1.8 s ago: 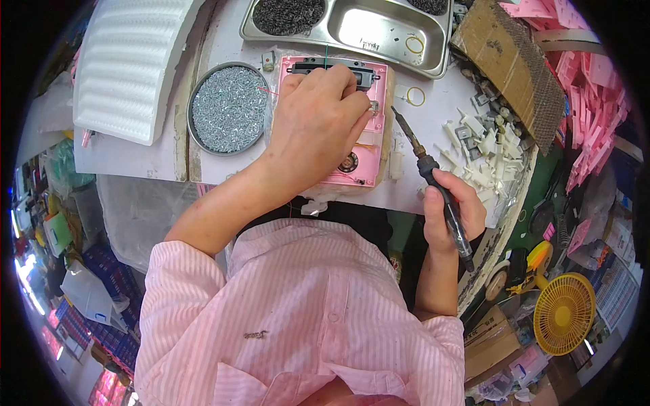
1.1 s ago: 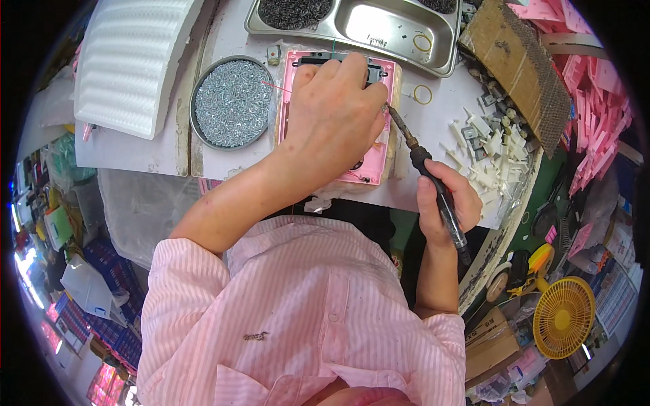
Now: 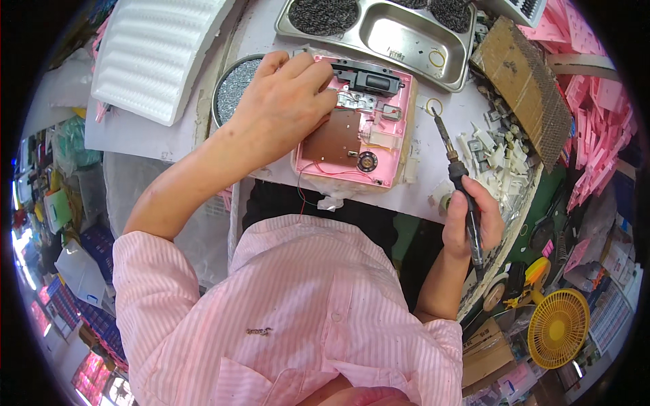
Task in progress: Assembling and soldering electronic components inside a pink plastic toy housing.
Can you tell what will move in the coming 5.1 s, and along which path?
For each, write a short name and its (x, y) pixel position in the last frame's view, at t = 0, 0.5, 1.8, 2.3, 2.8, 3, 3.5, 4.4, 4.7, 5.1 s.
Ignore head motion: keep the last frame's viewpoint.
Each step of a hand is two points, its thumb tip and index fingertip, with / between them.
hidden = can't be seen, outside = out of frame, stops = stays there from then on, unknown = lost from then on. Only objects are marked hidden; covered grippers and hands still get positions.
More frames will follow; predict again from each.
black soldering iron: (461, 183) (459, 165) (434, 96) (428, 156) (420, 153) (418, 151) (424, 154) (420, 144) (429, 154) (445, 166)
left hand: (322, 113)/(324, 99) (319, 98)/(315, 91) (363, 108)/(359, 101) (357, 98)/(349, 93) (358, 99)/(348, 93) (357, 98)/(347, 92) stops
right hand: (450, 190)/(466, 180) (448, 176)/(466, 163) (407, 119)/(437, 82) (419, 165)/(435, 148) (412, 160)/(426, 144) (410, 160)/(424, 143) (418, 160)/(428, 145) (413, 151)/(423, 136) (424, 162)/(435, 144) (439, 173)/(450, 158)

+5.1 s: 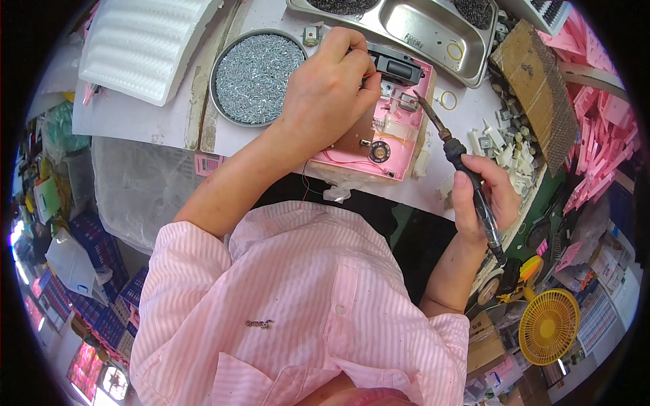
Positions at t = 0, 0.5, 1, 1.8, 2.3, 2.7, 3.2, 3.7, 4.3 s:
black soldering iron: (462, 163) (473, 168) (502, 199) (504, 161) (474, 134) (474, 210) (456, 205) (465, 211) (455, 204)
left hand: (374, 80)/(366, 72) (373, 80)/(368, 66) (382, 144)/(393, 135) (388, 137)/(385, 136) (388, 134)/(382, 134) (381, 145)/(379, 136) (385, 143)/(384, 135) (385, 142)/(391, 134) (382, 143)/(388, 139)
right hand: (455, 170)/(468, 156) (461, 174)/(475, 161) (492, 199)/(505, 188) (450, 175)/(471, 152) (405, 143)/(429, 112) (463, 209)/(475, 197) (433, 208)/(444, 197) (448, 217)/(458, 207) (437, 211)/(446, 201)

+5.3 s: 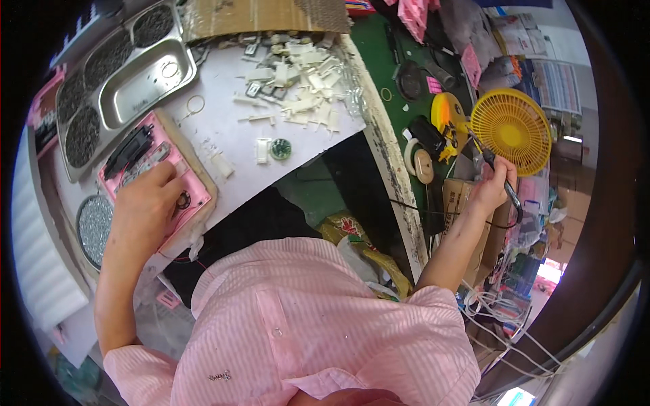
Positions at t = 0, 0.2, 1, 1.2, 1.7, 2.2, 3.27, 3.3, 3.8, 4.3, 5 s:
black soldering iron: (494, 164) (477, 123) (369, 82) (369, 82) (369, 82) (369, 82) (369, 82) (369, 82) (369, 82) (369, 82) hidden
pink plastic back cover: hidden hidden hidden hidden hidden hidden outside (268, 16) (147, 175) (147, 182) (146, 185)
left hand: (172, 196)/(176, 189) (172, 195)/(174, 190) (175, 216)/(166, 188) (165, 175)/(163, 155) (148, 181)/(144, 173) (161, 190)/(151, 167) (157, 213)/(153, 154) (156, 215)/(163, 156) (144, 217)/(103, 187) (156, 232)/(123, 212) (99, 228)/(97, 236)
right hand: (498, 158)/(499, 159) (479, 121)/(480, 120) (195, 201)/(187, 175) (198, 189)/(191, 170) (169, 147)/(183, 137) (176, 160)/(178, 153) (330, 41)/outside (297, 96)/(348, 33) (205, 183)/(206, 124) (201, 194)/(187, 140) unknown

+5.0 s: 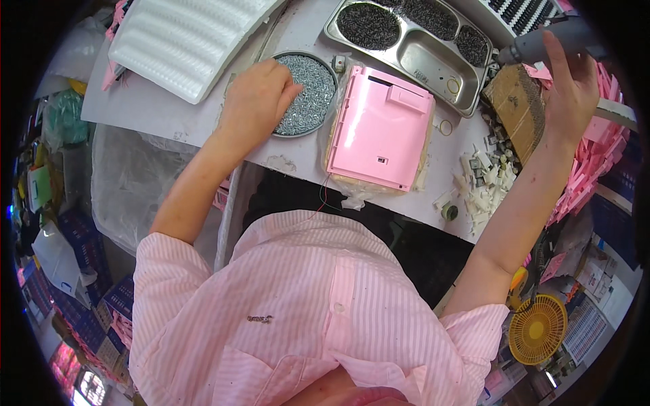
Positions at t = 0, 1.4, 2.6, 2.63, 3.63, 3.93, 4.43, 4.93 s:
gray electric screwdriver: (557, 42) (521, 215) (521, 244) (521, 242) (539, 195) (526, 197) (533, 100) (532, 87)
left hand: (299, 85)/(285, 85) (300, 85)/(295, 81) (394, 193)/(401, 184) (397, 190)/(402, 181) (377, 157)/(383, 153) (382, 167)/(392, 159) (299, 96)/(297, 88) (318, 93)/(314, 91)
right hand: (554, 41)/(559, 26) (486, 200)/(505, 176) (491, 252)/(504, 219) (494, 245)/(507, 213) (525, 207)/(533, 167) (502, 210)/(508, 166) (500, 84)/(510, 75) (506, 76)/(512, 64)

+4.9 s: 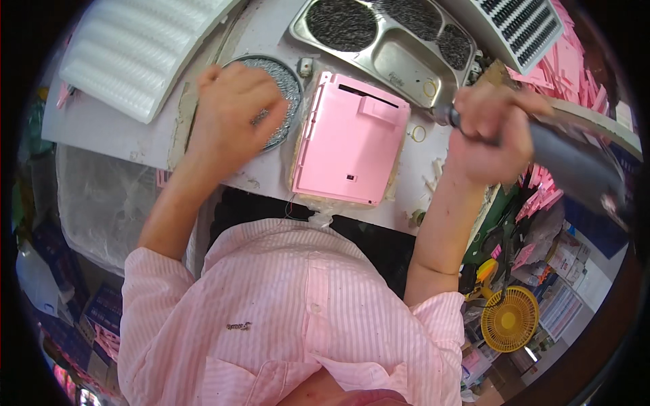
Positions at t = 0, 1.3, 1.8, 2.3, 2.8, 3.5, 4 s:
pink plastic back cover: (350, 139) (350, 139) (350, 139) (350, 139) (350, 139) (361, 145) (157, 197)
gray electric screwdriver: (543, 152) (525, 104) (496, 137) (464, 111) (505, 172) (484, 225) (539, 230)
left hand: (283, 103)/(278, 101) (300, 112)/(297, 106) (294, 116)/(289, 105) (279, 118)/(274, 112) (304, 154)/(309, 144) (371, 116)/(389, 90) (139, 214)/(122, 209)
right hand: (506, 108)/(514, 93) (400, 40)/(406, 12) (377, 107)/(396, 68) (321, 93)/(338, 76) (368, 194)/(388, 137) (322, 248)/(349, 233) (514, 327)/(534, 289)

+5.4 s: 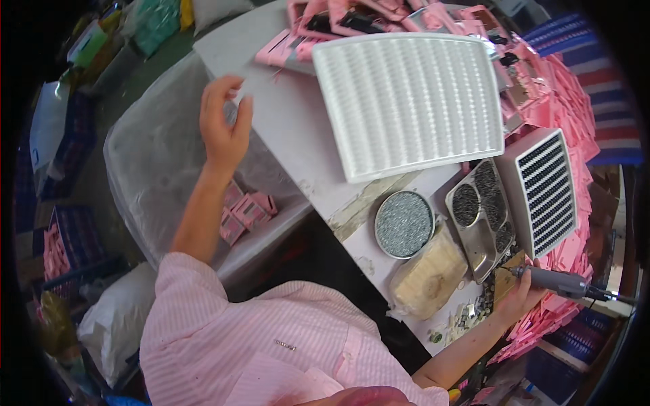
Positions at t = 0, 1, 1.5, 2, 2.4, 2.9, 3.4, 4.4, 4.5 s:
gray electric screwdriver: (554, 281) (548, 268) stops
pink toy housing with electronics: hidden outside (437, 283) (429, 270) (436, 275) (430, 271) stops
right hand: (529, 270)/(543, 265) (513, 313)/(525, 307) (461, 292)/(446, 287) (438, 284)/(440, 293) (426, 311)/(441, 298) (411, 317)/(417, 321) (423, 331)/(420, 337) (416, 312)/(424, 303) (419, 310)/(427, 301)

